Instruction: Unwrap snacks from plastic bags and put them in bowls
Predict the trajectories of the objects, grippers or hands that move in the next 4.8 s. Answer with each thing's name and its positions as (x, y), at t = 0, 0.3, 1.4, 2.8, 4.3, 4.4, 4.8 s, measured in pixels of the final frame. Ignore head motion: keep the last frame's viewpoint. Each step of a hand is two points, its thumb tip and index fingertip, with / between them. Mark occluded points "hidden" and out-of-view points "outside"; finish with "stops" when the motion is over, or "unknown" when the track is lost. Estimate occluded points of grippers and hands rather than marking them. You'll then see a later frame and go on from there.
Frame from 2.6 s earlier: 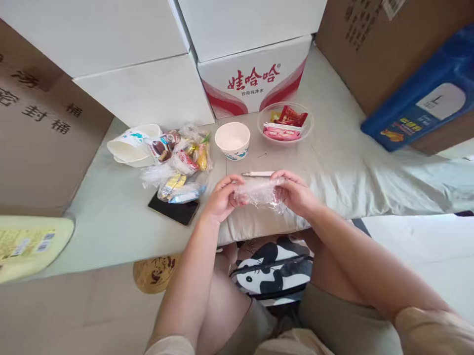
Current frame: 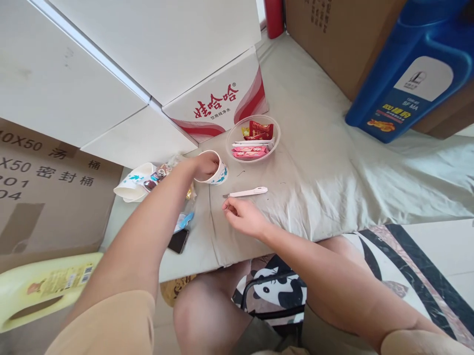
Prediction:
clear plastic wrap: (186, 218) (186, 218) (237, 197) (226, 208) (219, 203) (221, 203) (226, 203)
blue snack packet: (185, 220) (185, 220) (238, 203) (226, 208) (218, 203) (221, 204) (224, 204)
white utility knife: (247, 192) (247, 192) (253, 195) (219, 221) (215, 219) (217, 217) (211, 221)
left hand: (222, 172)/(223, 170) (173, 188)/(176, 184) (216, 209)/(223, 208) (220, 222)/(196, 199) (203, 209)/(193, 202) (205, 211)/(197, 203) (210, 214)/(204, 207)
right hand: (226, 214)/(223, 213) (231, 212)/(228, 214) (256, 197)/(251, 193) (238, 216)/(231, 216) (246, 207)/(243, 207) (249, 204)/(247, 202) (248, 205)/(246, 202)

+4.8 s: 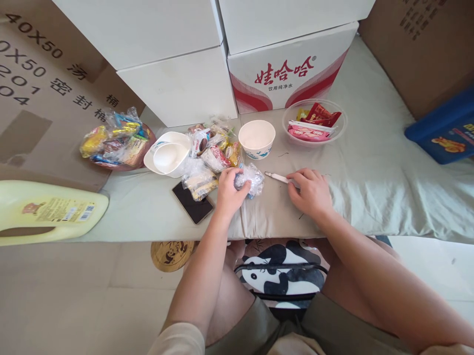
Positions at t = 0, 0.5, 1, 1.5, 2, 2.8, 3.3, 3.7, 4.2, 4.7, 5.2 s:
clear plastic wrap: (251, 179) (256, 187) (262, 182) (259, 188) (272, 187) (274, 189) (272, 193) (264, 194) (259, 200) (256, 207) (263, 201)
blue snack packet: (249, 180) (257, 188) (268, 182) (263, 190) (273, 188) (275, 189) (264, 187) (265, 193) (265, 194) (270, 191) (289, 184)
left hand: (246, 181)/(243, 173) (245, 179)/(245, 183) (249, 180)/(248, 180) (236, 175)/(238, 172) (256, 189)/(255, 184) (258, 192)/(257, 185) (243, 186)/(244, 187) (251, 193)/(251, 196) (260, 196)/(258, 188) (252, 181)/(249, 191) (241, 177)/(240, 184)
right hand: (291, 183)/(285, 180) (285, 186)/(280, 185) (281, 194)/(277, 175) (287, 189)/(281, 186) (296, 183)/(290, 184) (299, 185)/(296, 183) (297, 193)/(288, 183) (291, 190)/(284, 192) (276, 199)/(266, 196) (273, 200)/(278, 194) (291, 195)/(286, 180)

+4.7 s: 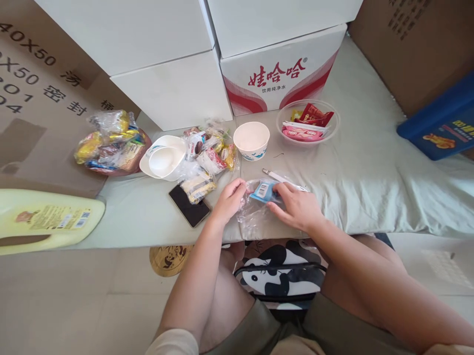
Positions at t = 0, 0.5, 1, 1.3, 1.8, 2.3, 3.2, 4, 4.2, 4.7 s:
clear plastic wrap: (253, 208) (259, 202) (257, 189) (263, 180) (259, 179) (264, 175) (275, 174) (269, 177) (269, 177) (268, 173)
blue snack packet: (266, 192) (285, 184) (339, 131) (313, 113) (308, 116) (314, 114) stops
left hand: (247, 183)/(245, 192) (237, 178)/(235, 186) (226, 176)/(227, 184) (236, 172)/(238, 182) (235, 172)/(236, 182) (244, 173)/(245, 178) (250, 191)/(253, 182) (245, 183)/(245, 188) stops
right hand: (269, 201)/(274, 195) (286, 195)/(281, 181) (330, 148)/(341, 128) (316, 124)/(321, 103) (310, 115)/(313, 108) (270, 194)/(265, 186) (285, 195)/(286, 198) (277, 198)/(272, 192) (278, 197)/(274, 196) (292, 189)/(287, 192)

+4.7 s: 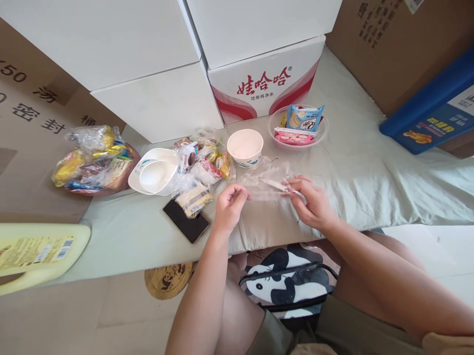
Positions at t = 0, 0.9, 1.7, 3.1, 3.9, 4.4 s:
clear plastic wrap: (267, 180) (267, 188) (258, 192) stops
left hand: (246, 191)/(247, 197) (244, 192)/(244, 193) (222, 194)/(216, 194) (231, 193)/(227, 193) (238, 194)/(234, 197) (234, 192)/(233, 198)
right hand: (292, 195)/(289, 199) (292, 189)/(289, 192) (292, 189)/(289, 193) (301, 191)/(296, 192) (299, 187)/(295, 185) (300, 186)/(295, 185)

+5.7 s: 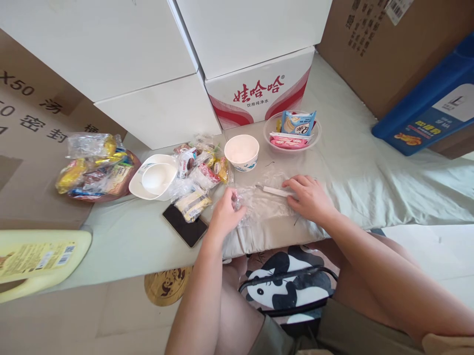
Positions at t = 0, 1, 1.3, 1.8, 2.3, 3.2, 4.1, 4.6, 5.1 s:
clear plastic wrap: (261, 199) (269, 212) (267, 194) (269, 191) (270, 190) (274, 192) (267, 194) (264, 190) (268, 205)
left hand: (241, 206)/(238, 200) (253, 208)/(260, 202) (248, 194)/(245, 185) (255, 194)/(253, 192) (273, 211)/(272, 200) (269, 204)/(267, 200) (247, 189)/(245, 185) (231, 181)/(241, 193) (255, 197)/(251, 196)
right hand: (291, 195)/(282, 188) (276, 213)/(265, 200) (278, 197)/(281, 198) (277, 194)/(281, 196) (277, 194)/(283, 199) (275, 196)/(281, 200) (285, 196)/(280, 184) (291, 182)/(288, 198) (284, 194)/(283, 191)

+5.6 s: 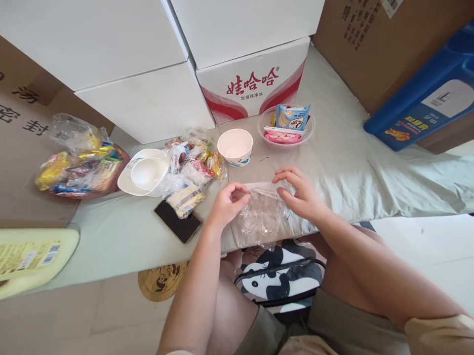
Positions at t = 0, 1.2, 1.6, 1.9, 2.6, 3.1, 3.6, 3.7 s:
clear plastic wrap: (261, 209) (260, 195) (261, 194) (260, 201) (259, 193) (227, 163) (243, 149) (247, 145)
left hand: (251, 196)/(247, 194) (242, 190)/(245, 180) (251, 194)/(251, 186) (236, 185)/(241, 197) (261, 196)/(253, 187) (223, 165)/(219, 167) unknown
right hand: (278, 189)/(271, 186) (270, 193)/(273, 191) (274, 187)/(275, 185) (284, 177)/(283, 192) (264, 198)/(262, 188) (269, 186)/(263, 176) (274, 182)/(265, 175) (273, 187)/(265, 181)

